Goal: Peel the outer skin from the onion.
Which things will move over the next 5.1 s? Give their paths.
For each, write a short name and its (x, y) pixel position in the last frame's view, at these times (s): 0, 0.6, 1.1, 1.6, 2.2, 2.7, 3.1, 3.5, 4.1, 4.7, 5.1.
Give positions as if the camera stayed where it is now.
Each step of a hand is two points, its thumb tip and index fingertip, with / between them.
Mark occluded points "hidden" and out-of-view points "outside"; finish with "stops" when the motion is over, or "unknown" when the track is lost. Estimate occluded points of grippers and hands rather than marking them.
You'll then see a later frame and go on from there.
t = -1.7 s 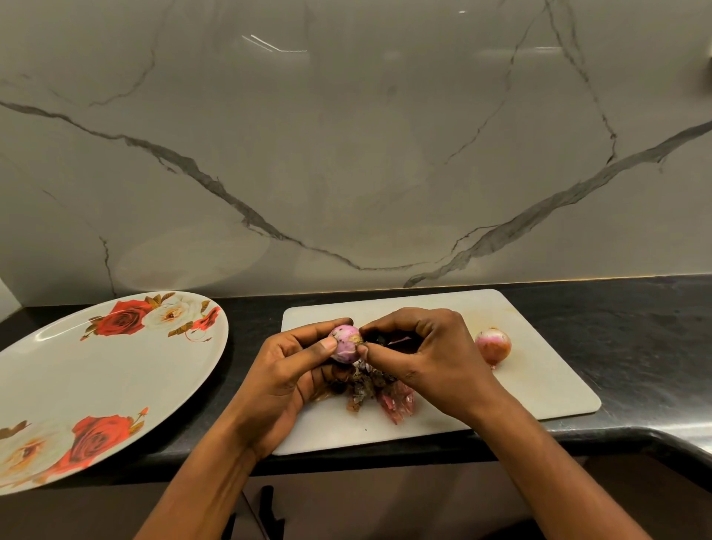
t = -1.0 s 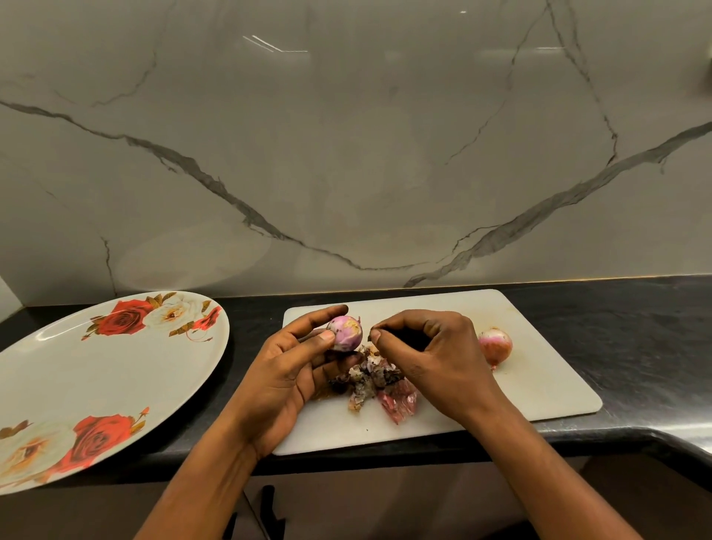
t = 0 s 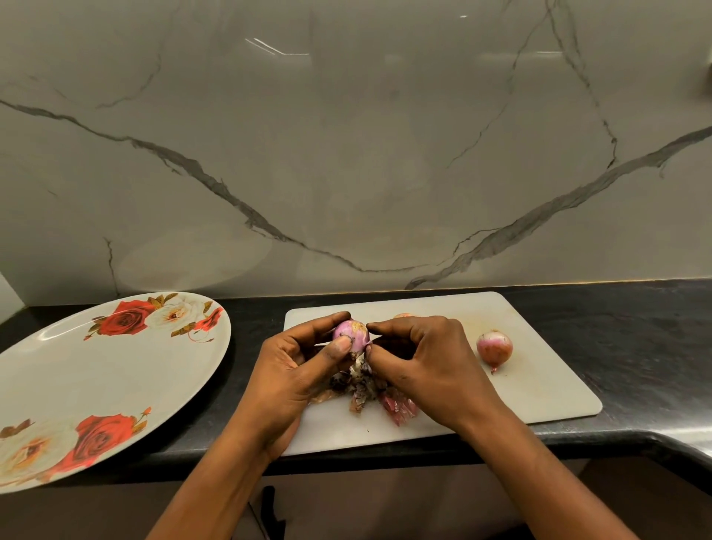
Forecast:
right hand: (369, 344)/(361, 320) (365, 338)/(362, 337) (388, 329)/(380, 324) (366, 342)/(363, 320) (361, 339)/(368, 343) (393, 340)/(381, 319) (364, 337)/(361, 324) (382, 337)/(374, 325) (369, 337)/(365, 327) (384, 330)/(371, 315) (369, 344)/(366, 318)

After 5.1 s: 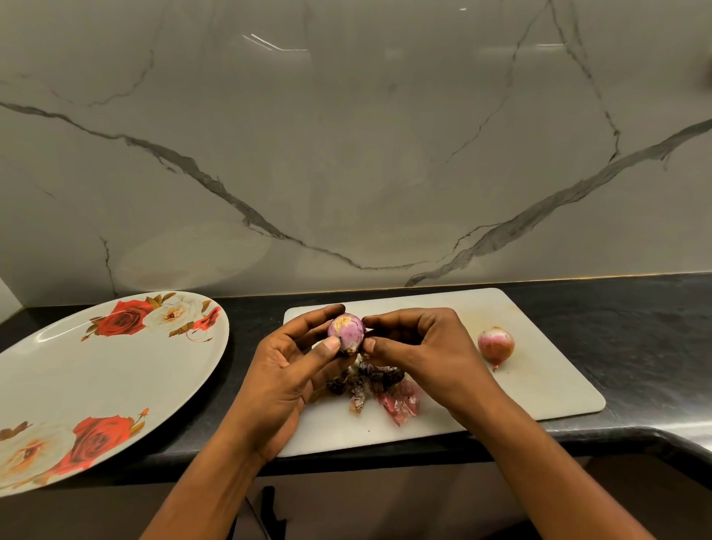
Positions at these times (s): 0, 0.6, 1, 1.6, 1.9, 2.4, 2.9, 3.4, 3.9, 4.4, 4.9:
left hand: (336, 346)/(339, 309) (343, 345)/(345, 316) (343, 337)/(347, 314) (338, 348)/(345, 312) (345, 352)/(348, 315) (349, 359)/(348, 317) (333, 341)/(341, 312) (343, 355)/(348, 319) stops
right hand: (368, 342)/(365, 317) (359, 346)/(358, 318) (368, 346)/(364, 320) (371, 332)/(366, 316) (366, 333)/(363, 307) (373, 320)/(366, 312) (380, 328)/(375, 313) (362, 339)/(362, 317) stops

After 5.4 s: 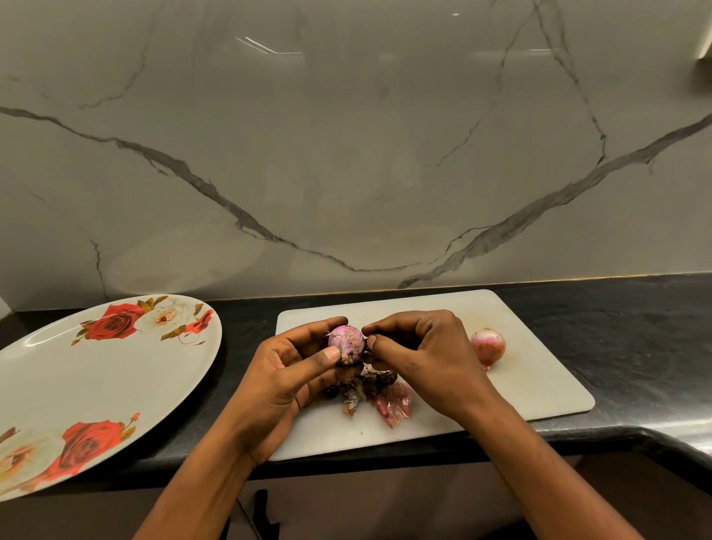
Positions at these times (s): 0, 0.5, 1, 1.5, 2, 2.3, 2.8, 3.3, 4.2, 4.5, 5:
small purple onion: (346, 343) (349, 348) (347, 344) (346, 345) (345, 344) (343, 343) (345, 343) (347, 347) (331, 338) (343, 341) (340, 341)
left hand: (334, 356)/(342, 325) (337, 361)/(345, 329) (335, 358)/(342, 324) (335, 359)/(344, 327) (334, 352)/(345, 324) (333, 354)/(343, 326) (333, 354)/(344, 326) (334, 358)/(346, 329) (324, 338)/(336, 313) (330, 346)/(334, 313) (325, 347)/(335, 320)
right hand: (371, 338)/(364, 328) (368, 342)/(362, 332) (367, 344)/(363, 331) (359, 350)/(361, 331) (371, 341)/(363, 326) (366, 347)/(361, 333) (371, 341)/(363, 327) (364, 342)/(361, 338) (394, 343)/(382, 362) (372, 331)/(370, 331) (365, 340)/(360, 330)

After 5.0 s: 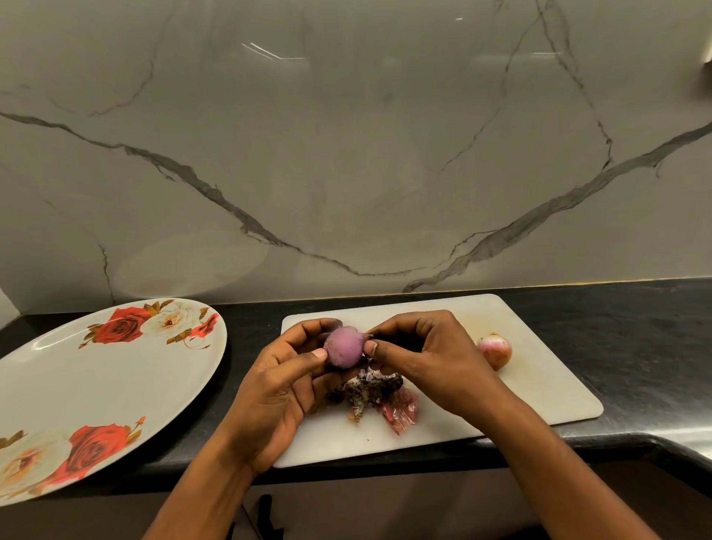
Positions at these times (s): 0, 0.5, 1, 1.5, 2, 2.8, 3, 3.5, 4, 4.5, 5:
left hand: (329, 352)/(339, 324) (338, 364)/(346, 321) (355, 395)/(352, 338) (352, 390)/(349, 336) (352, 373)/(350, 326) (331, 350)/(347, 319) (333, 355)/(346, 324) (334, 351)/(346, 323) (345, 361)/(354, 333) (328, 348)/(347, 323) (334, 349)/(342, 324)
right hand: (370, 345)/(364, 335) (380, 341)/(375, 332) (375, 347)/(367, 338) (374, 341)/(362, 338) (371, 337)/(365, 331) (384, 340)/(379, 342) (389, 352)/(382, 341) (378, 339)/(372, 328) (372, 338)/(362, 333) (377, 329)/(370, 330) (389, 353)/(382, 343)

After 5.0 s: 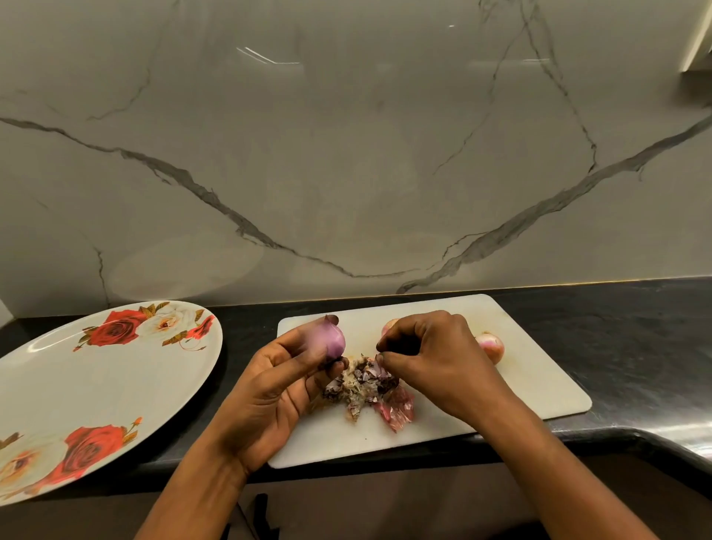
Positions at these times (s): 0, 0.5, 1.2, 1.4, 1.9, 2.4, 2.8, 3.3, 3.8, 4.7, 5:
small purple onion: (328, 341) (341, 351) (332, 341) (330, 339) (339, 344) (340, 348) (342, 345) (338, 345) (333, 345) (342, 346) (342, 343)
left hand: (328, 348)/(336, 324) (335, 356)/(347, 331) (325, 337)/(338, 323) (310, 337)/(334, 321) (316, 338)/(337, 322) (331, 348)/(343, 330) (332, 340)/(339, 324) (326, 342)/(341, 322) (329, 351)/(341, 327) (334, 350)/(348, 330) (334, 339)/(349, 327)
right hand: (382, 352)/(375, 342) (354, 339)/(350, 326) (369, 336)/(358, 335) (381, 337)/(375, 331) (362, 337)/(361, 323) (358, 339)/(350, 346) (364, 329)/(357, 339) (381, 346)/(377, 336) (354, 345)/(346, 329) (351, 344)/(352, 325) (366, 338)/(362, 323)

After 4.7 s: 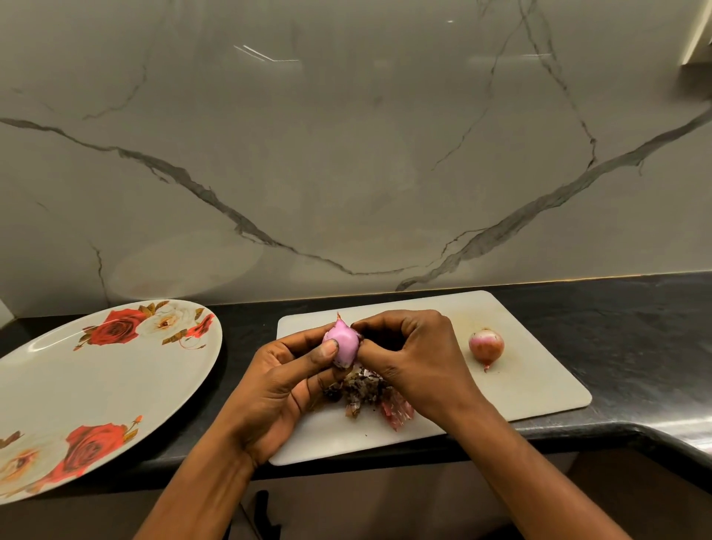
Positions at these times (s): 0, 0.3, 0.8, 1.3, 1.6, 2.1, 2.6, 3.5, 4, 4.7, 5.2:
left hand: (333, 348)/(347, 327) (333, 337)/(348, 325) (321, 336)/(329, 319) (320, 338)/(334, 321) (333, 347)/(343, 328) (330, 347)/(339, 327) (334, 348)/(345, 333) (326, 340)/(334, 322) (330, 345)/(340, 325) (330, 348)/(328, 325) (325, 346)/(336, 320)
right hand: (350, 341)/(351, 323) (365, 335)/(361, 320) (380, 342)/(372, 324) (350, 343)/(351, 314) (350, 348)/(349, 321) (361, 338)/(348, 321) (354, 335)/(344, 324) (347, 350)/(351, 312) (364, 341)/(355, 322) (349, 341)/(350, 334) (380, 346)/(365, 328)

